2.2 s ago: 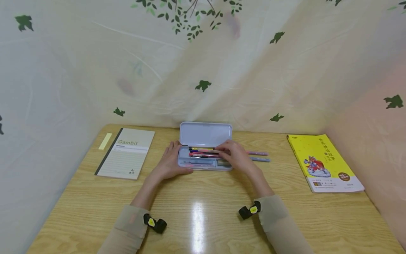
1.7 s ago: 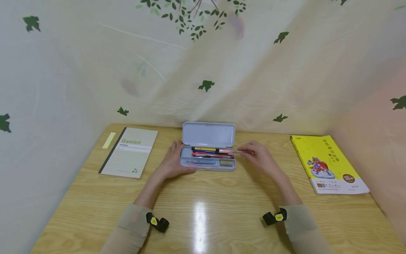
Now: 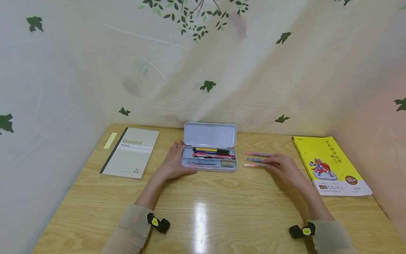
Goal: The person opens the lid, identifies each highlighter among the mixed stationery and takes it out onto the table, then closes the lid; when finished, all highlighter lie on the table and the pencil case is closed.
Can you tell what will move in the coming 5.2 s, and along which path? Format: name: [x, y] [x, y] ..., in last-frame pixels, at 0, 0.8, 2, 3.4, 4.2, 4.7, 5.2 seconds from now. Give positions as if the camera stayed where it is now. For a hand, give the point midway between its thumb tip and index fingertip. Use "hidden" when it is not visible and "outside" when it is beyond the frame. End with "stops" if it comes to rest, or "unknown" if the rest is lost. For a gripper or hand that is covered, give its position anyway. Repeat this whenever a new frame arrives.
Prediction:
right hand: [265, 165] [266, 167] [266, 168] [263, 161] [216, 154] [208, 159] [206, 164]

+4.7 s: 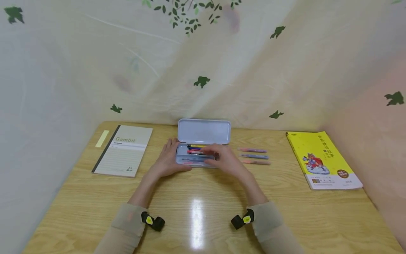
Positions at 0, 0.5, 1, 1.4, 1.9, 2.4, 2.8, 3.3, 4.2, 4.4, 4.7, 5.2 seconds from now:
blue highlighter: [195, 159] [195, 159] [195, 159] [195, 159] [195, 159] [196, 160] [196, 160] [197, 160] [199, 160] [203, 160] [216, 159] [243, 161]
right hand: [203, 156] [201, 161] [201, 162] [201, 163] [201, 163] [201, 163] [201, 163] [201, 162] [203, 159] [208, 158] [222, 158] [247, 160]

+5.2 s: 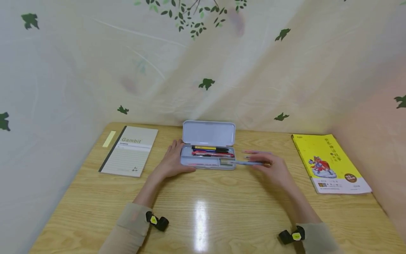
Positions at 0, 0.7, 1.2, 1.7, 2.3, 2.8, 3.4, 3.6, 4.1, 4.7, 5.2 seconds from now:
blue highlighter: [247, 163] [263, 166] [261, 169] [260, 170] [260, 171] [260, 172] [260, 172] [260, 172] [261, 172] stops
right hand: [251, 162] [268, 165] [268, 167] [268, 169] [269, 170] [269, 171] [269, 171] [269, 171] [268, 171] [266, 169] [238, 155]

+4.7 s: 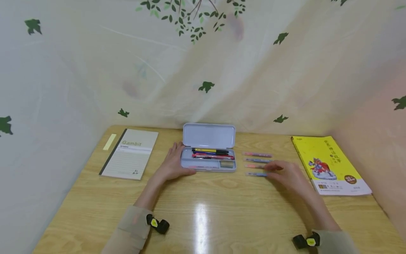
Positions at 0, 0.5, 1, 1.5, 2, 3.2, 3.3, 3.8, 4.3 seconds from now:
right hand: [266, 171] [238, 157] [214, 158] [205, 166] stops

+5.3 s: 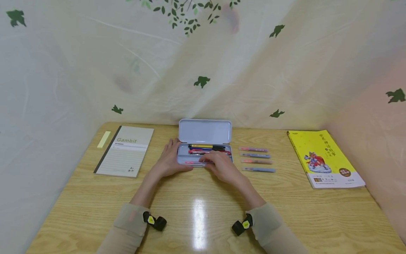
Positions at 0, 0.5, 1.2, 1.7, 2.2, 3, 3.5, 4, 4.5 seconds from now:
pink and purple highlighter: [199, 162] [198, 162] [199, 163] [199, 162] [207, 162] [248, 170] [258, 172] [259, 175] [259, 176]
right hand: [202, 164] [202, 163] [204, 163] [204, 162] [215, 162] [257, 170] [267, 173] [267, 175] [267, 176]

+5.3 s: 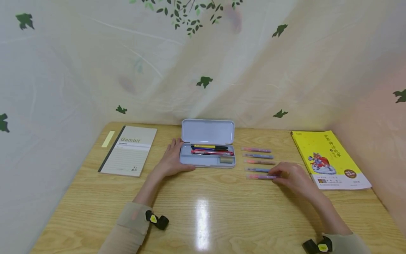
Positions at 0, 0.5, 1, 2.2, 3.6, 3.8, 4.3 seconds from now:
right hand: [271, 177] [271, 177] [271, 178] [264, 158] [237, 122] stops

